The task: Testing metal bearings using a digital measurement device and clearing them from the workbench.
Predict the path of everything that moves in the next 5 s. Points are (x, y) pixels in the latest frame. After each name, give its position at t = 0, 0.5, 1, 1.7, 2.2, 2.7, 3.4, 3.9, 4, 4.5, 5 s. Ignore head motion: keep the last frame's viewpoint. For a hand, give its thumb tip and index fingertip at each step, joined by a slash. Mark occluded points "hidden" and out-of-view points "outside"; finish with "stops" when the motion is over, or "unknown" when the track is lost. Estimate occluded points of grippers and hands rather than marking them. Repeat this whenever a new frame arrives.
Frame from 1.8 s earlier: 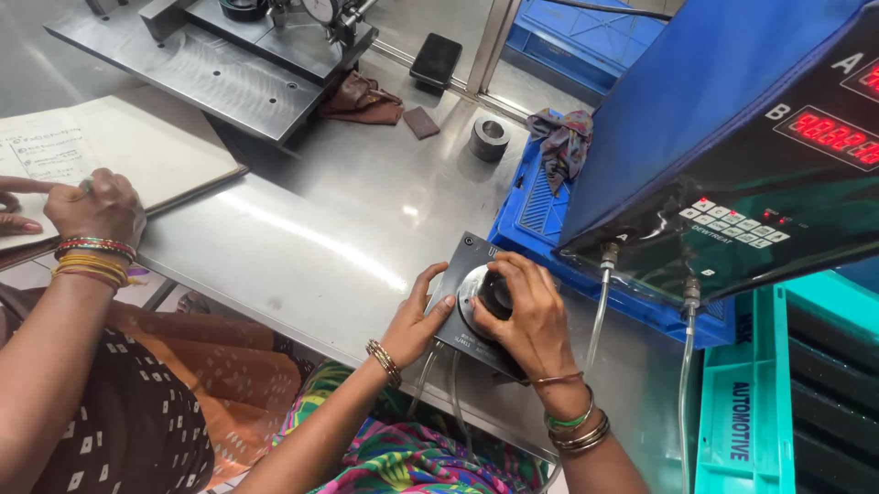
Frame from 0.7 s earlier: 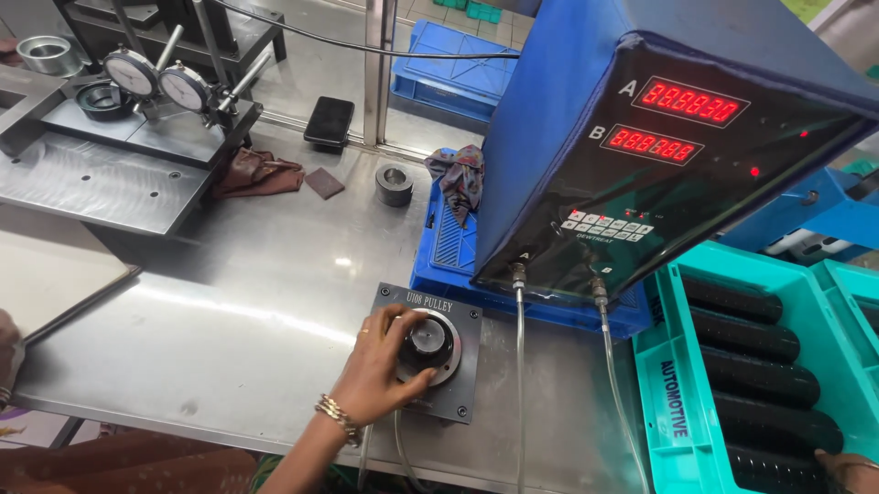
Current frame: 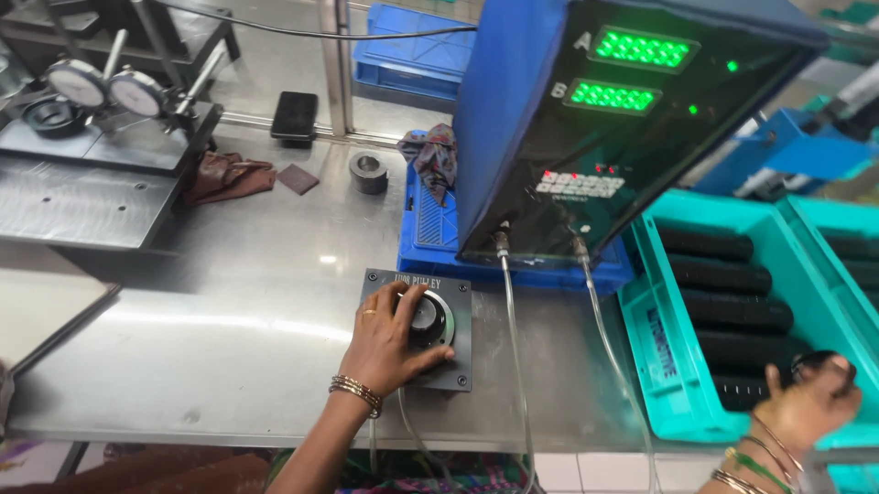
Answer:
black metal bearing ring: (423, 317) (424, 322) (439, 326) (432, 327) (286, 333) (229, 339) stops
black metal bearing ring: (821, 373) (810, 361) (763, 347) (695, 338) (418, 332) (429, 334) (427, 338) (437, 338) (437, 340) (406, 303) (271, 354)
black metal bearing ring: hidden hidden hidden hidden hidden hidden hidden (820, 373) (842, 371) (488, 325) (430, 329)
left hand: (450, 356)/(426, 284) (448, 351)/(417, 294) (457, 357)/(427, 300) (454, 355)/(431, 297) (322, 334)/(278, 342) (404, 341)/(372, 299) (451, 346)/(424, 310) (452, 366)/(435, 306) (452, 369)/(438, 305) (444, 324)/(400, 318) (307, 364)/(279, 348)
right hand: (839, 367)/(833, 366) (848, 353)/(830, 353) (804, 334)/(783, 342) (717, 331)/(719, 311) (396, 346)/(407, 311) (636, 295)/(656, 289) (767, 362)/(801, 401) (834, 355)/(828, 363) (871, 360)/(851, 370) (456, 336)/(478, 306) (525, 304)/(554, 278)

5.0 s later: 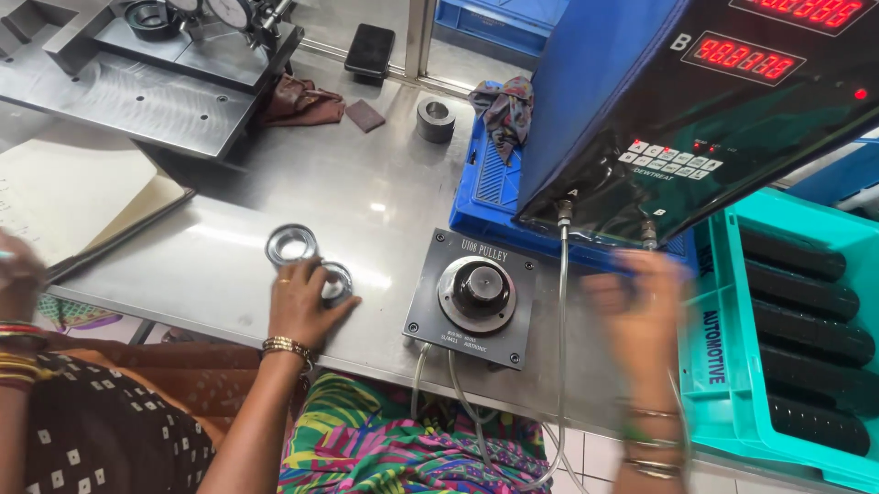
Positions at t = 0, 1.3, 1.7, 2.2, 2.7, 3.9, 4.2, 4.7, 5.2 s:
black metal bearing ring: (331, 283) (226, 273) stops
black metal bearing ring: (482, 287) (489, 292) (367, 282) (352, 268) (315, 235) stops
black metal bearing ring: hidden (676, 335) (470, 287) (478, 297) (473, 294) (352, 271) (328, 293) (294, 267) (294, 267)
black metal bearing ring: hidden hidden hidden hidden hidden (455, 300) (452, 304) (467, 304) (476, 301)
left hand: (356, 302)/(333, 282) (504, 320)/(480, 269) (399, 288)/(354, 289) (360, 265)/(346, 237) (502, 321)/(473, 262) (381, 287)/(341, 276) (356, 319)/(324, 289) (411, 289)/(393, 257) (489, 346)/(483, 270)
right hand: (584, 279)/(620, 258) (704, 336)/(698, 320) (446, 297)/(462, 261) (794, 347)/(817, 350) unknown

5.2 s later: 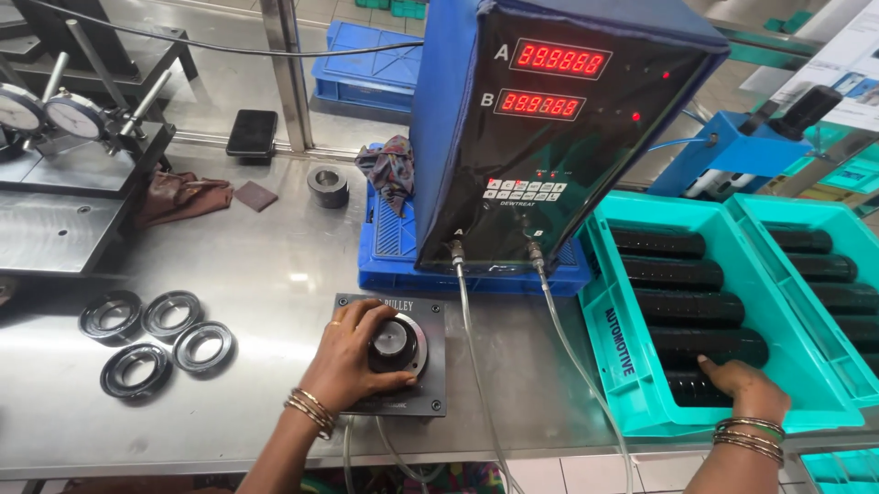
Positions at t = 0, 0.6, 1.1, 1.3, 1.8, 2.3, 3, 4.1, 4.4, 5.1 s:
black metal bearing ring: (390, 340) (384, 340) (297, 307) (264, 342) (219, 312) (132, 264) stops
black metal bearing ring: hidden (748, 355) (431, 331) (375, 344) (387, 343) (394, 347) (381, 342) (226, 339) (160, 306) (160, 306)
black metal bearing ring: hidden hidden hidden hidden hidden hidden (667, 340) (385, 349) stops
left hand: (411, 381)/(392, 309) (409, 371)/(387, 311) (337, 319)/(294, 324) (299, 350)/(258, 354) (268, 328)/(247, 311) (433, 383)/(409, 325) (409, 378)/(388, 309) (268, 359)/(237, 338) (288, 323)/(268, 308) (378, 392)/(362, 315)
right hand: (699, 357)/(725, 374) (748, 335)/(746, 340) (396, 344)/(424, 313) (339, 365)/(360, 323) (554, 307)/(575, 294) (692, 363)/(722, 386) (701, 333)/(678, 328) (550, 303)/(572, 291) (665, 367)/(696, 387) (750, 343)/(731, 349)

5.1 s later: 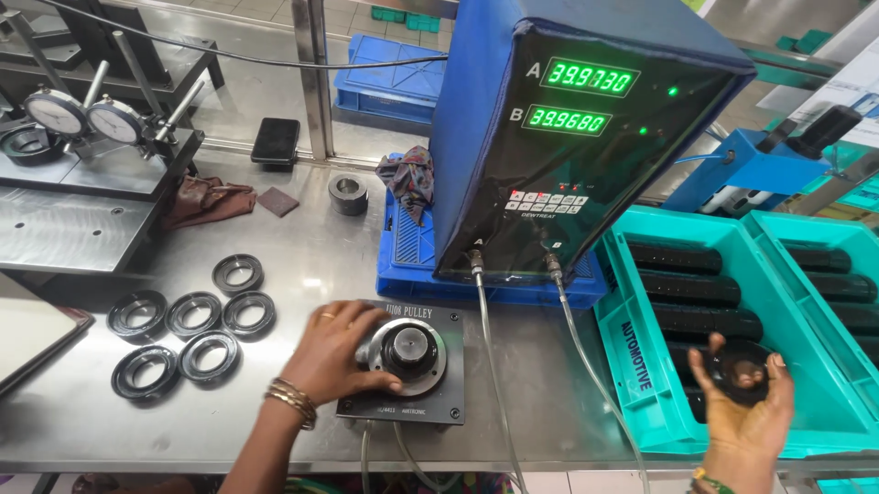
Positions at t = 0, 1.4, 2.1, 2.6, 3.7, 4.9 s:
black metal bearing ring: (409, 349) hidden (203, 284) stops
black metal bearing ring: (742, 370) (415, 345) (412, 344) (407, 312) (242, 297) (242, 297)
black metal bearing ring: hidden hidden (745, 366) (483, 324) (414, 347) (327, 308)
left hand: (404, 392)/(389, 316) (304, 318)/(298, 305) (408, 383)/(397, 310) (428, 343)/(393, 315) (396, 335)/(370, 304) (364, 321)/(314, 319)
right hand: (778, 356)/(758, 360) (704, 364)/(729, 380) (779, 354)/(758, 357) (456, 333)/(479, 316) (689, 370)/(715, 394) (390, 351)/(412, 321)

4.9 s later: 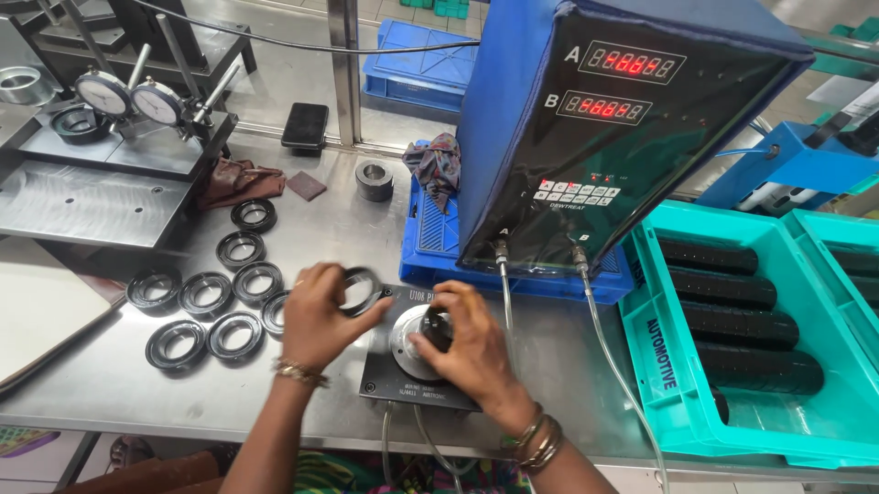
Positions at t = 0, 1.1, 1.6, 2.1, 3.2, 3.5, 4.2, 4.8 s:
black metal bearing ring: (356, 291) (275, 319) stops
black metal bearing ring: (438, 328) (431, 332) (427, 333) (426, 327) (317, 294) stops
black metal bearing ring: hidden hidden (736, 366) (506, 328) (440, 337) (426, 333) (416, 300) (292, 361)
black metal bearing ring: hidden hidden hidden hidden hidden hidden (517, 327) (429, 336)
left hand: (390, 306)/(342, 301) (453, 354)/(427, 306) (428, 377)/(419, 300) (444, 351)/(407, 333) (472, 360)/(447, 316) (431, 372)/(419, 299) (444, 331)/(402, 319) (322, 375)/(293, 336)
right hand: (415, 336)/(438, 308) (690, 371)/(719, 385) (774, 355)/(749, 359) (481, 333)/(506, 334) (687, 379)/(700, 398) (699, 369)/(718, 379) (491, 328)/(509, 312) (487, 323)/(511, 300)

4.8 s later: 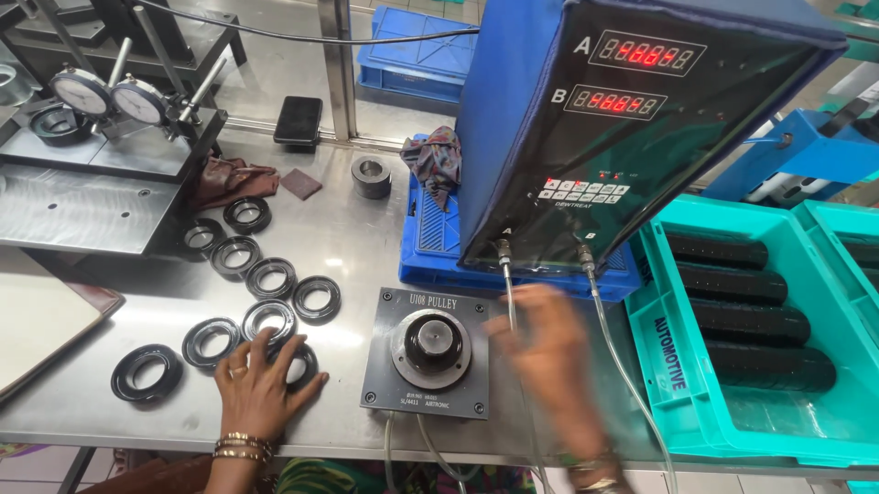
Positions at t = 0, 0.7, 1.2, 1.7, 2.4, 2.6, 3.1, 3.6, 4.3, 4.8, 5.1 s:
black metal bearing ring: (293, 365) (229, 337) stops
black metal bearing ring: (433, 342) (439, 340) (438, 341) (382, 297) (261, 331) (240, 324) stops
black metal bearing ring: hidden hidden (761, 360) (458, 329) (437, 337) (437, 337) (435, 336) (447, 336) (314, 368) (273, 327) (270, 326)
black metal bearing ring: hidden hidden hidden hidden hidden hidden hidden hidden (787, 366) (478, 332) (410, 338)
left hand: (323, 381)/(293, 341) (459, 377)/(437, 314) (453, 383)/(438, 310) (412, 311)/(365, 305) (306, 345)/(267, 320) (316, 329)/(289, 311) (446, 379)/(428, 306) (472, 369)/(456, 307) (341, 375)/(303, 365) (304, 334)/(276, 305) (299, 334)/(271, 308)
right hand: (491, 327)/(515, 303) (686, 381)/(686, 389) (801, 353)/(769, 373) (438, 345)/(464, 334) (475, 333)/(492, 309) (688, 309)/(690, 311) (730, 346)/(728, 350) (698, 375)/(706, 379) (795, 352)/(787, 362) (457, 338)/(476, 314) (389, 347)/(399, 324)

